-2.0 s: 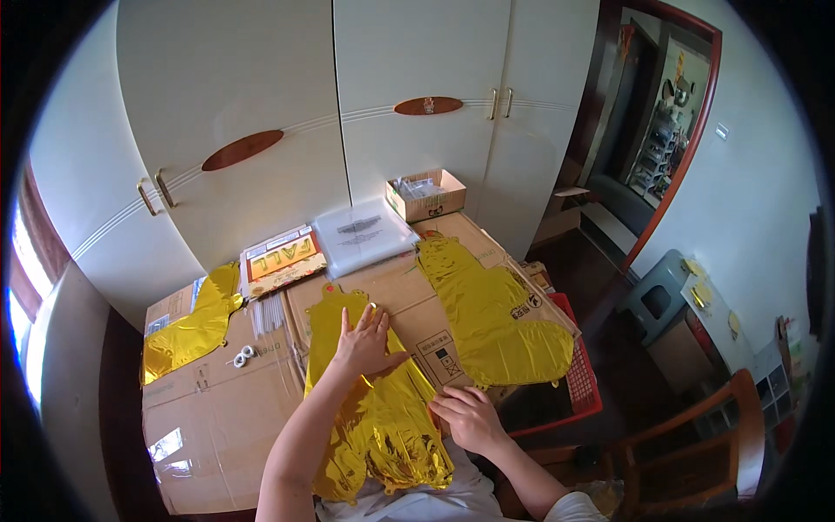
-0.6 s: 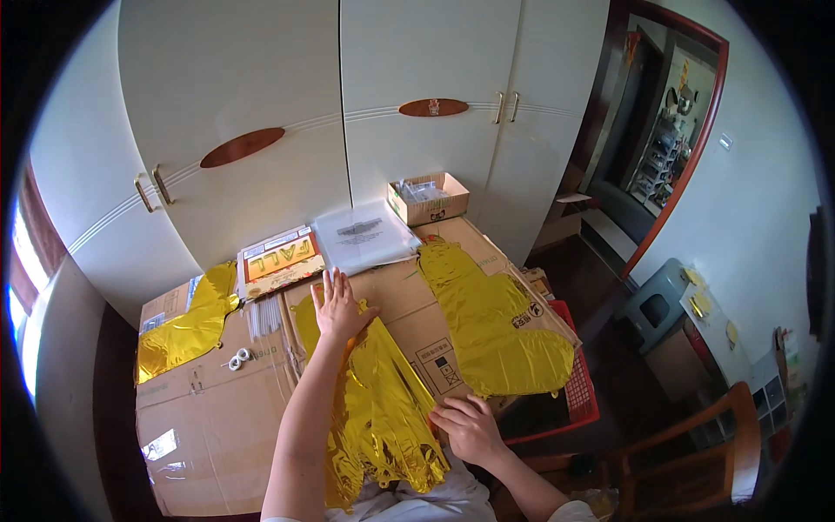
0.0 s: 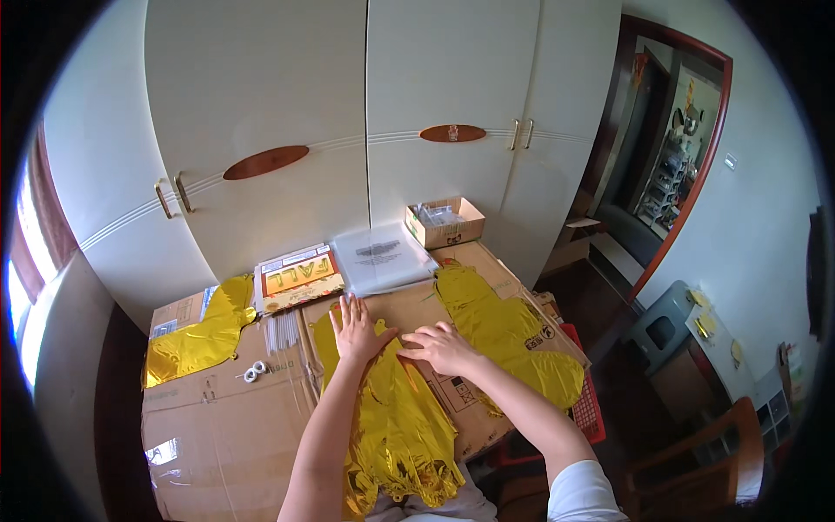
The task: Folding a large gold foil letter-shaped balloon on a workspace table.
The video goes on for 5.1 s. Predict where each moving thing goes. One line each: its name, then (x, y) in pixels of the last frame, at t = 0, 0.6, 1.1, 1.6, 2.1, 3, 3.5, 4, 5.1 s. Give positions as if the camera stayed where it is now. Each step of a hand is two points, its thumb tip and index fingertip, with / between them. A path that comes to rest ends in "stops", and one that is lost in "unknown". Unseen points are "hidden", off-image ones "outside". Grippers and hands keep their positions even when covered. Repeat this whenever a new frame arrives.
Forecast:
right hand: (426, 351)/(400, 353) (449, 387)/(427, 397) (473, 422)/(450, 426) (477, 425)/(456, 429) (438, 403)/(433, 379) (435, 416)/(430, 390) (435, 417)/(428, 393) (434, 420)/(428, 392) (467, 473)/(470, 483)

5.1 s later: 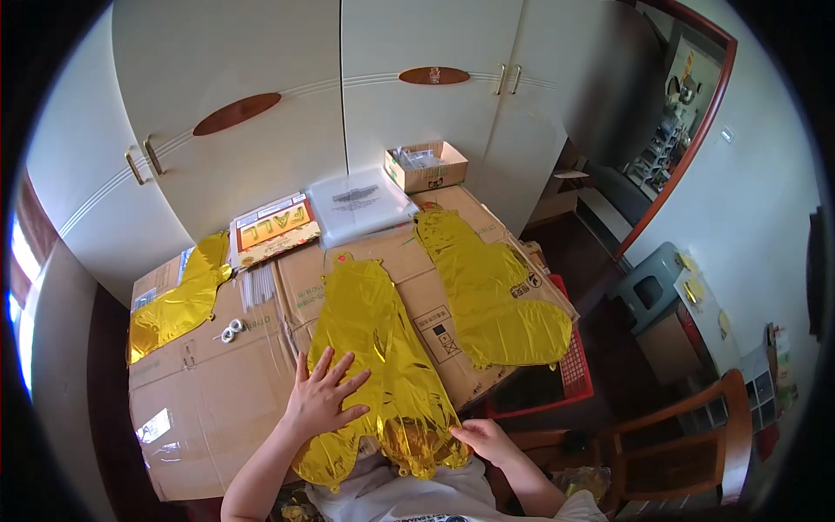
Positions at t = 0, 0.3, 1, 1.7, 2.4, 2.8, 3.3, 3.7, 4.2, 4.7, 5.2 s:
right hand: (453, 429)/(456, 440) (462, 383)/(453, 371) (437, 391)/(429, 371) (435, 398)/(426, 374) (435, 397)/(426, 378) (435, 399)/(425, 378) (450, 412)/(438, 393) (417, 362)/(415, 353) (407, 362)/(405, 355) stops

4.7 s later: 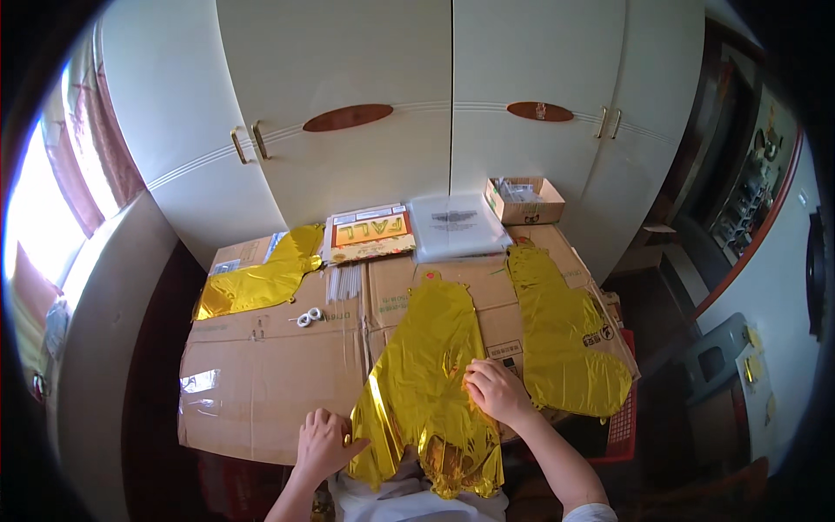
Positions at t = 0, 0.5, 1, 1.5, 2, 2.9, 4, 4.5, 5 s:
gold foil letter A balloon: (428, 381) (437, 378) (446, 379) stops
left hand: (365, 442)/(342, 433) (393, 448)/(375, 414) (455, 436)/(445, 397) (466, 452)/(461, 427) (415, 418)/(414, 375) (422, 414)/(423, 368) (427, 414)/(423, 358) unknown
right hand: (468, 385)/(469, 379) (469, 386)/(469, 380) (463, 392)/(463, 385) (450, 403)/(454, 388) (452, 406)/(454, 393) (452, 413)/(445, 404) (465, 412)/(451, 408) (455, 418)/(450, 412) (457, 420)/(455, 415)

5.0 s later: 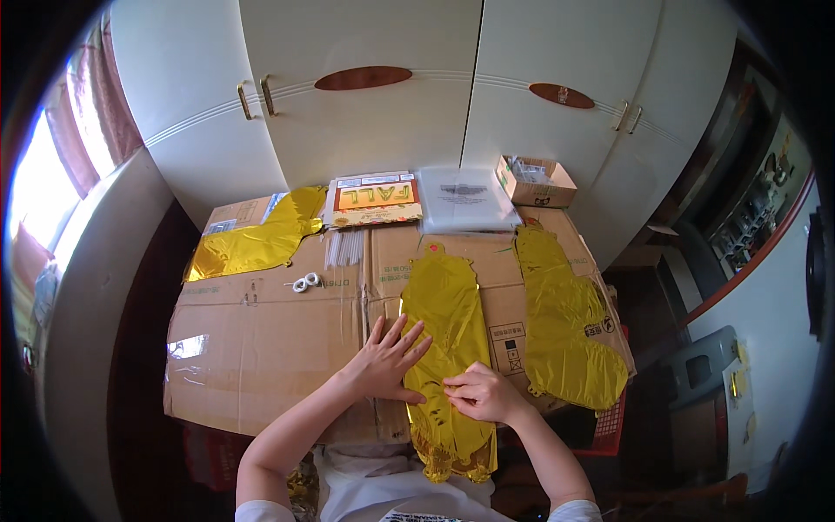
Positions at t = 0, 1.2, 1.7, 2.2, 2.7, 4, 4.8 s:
gold foil letter A balloon: (447, 356) (448, 357) (447, 355) (449, 354) (450, 356) (450, 355) (424, 334)
left hand: (423, 401)/(427, 335) (416, 392)/(414, 315) (410, 387)/(406, 307) (411, 386)/(409, 307) (414, 386)/(409, 308) (416, 351)/(414, 310) (405, 370)/(401, 321)
right hand: (453, 400)/(451, 395) (449, 412)/(454, 397) (446, 412)/(450, 394) (434, 411)/(409, 406) (439, 419)/(409, 422) (447, 399)/(424, 385) (445, 345)/(445, 318)

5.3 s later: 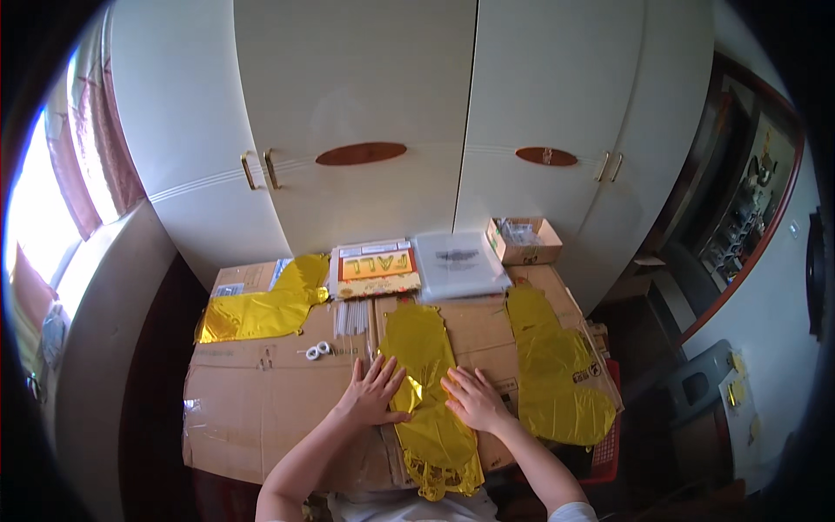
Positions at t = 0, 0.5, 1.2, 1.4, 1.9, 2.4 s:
right hand: (448, 403)/(445, 378) (457, 487)/(451, 463) (477, 486)/(473, 483) stops

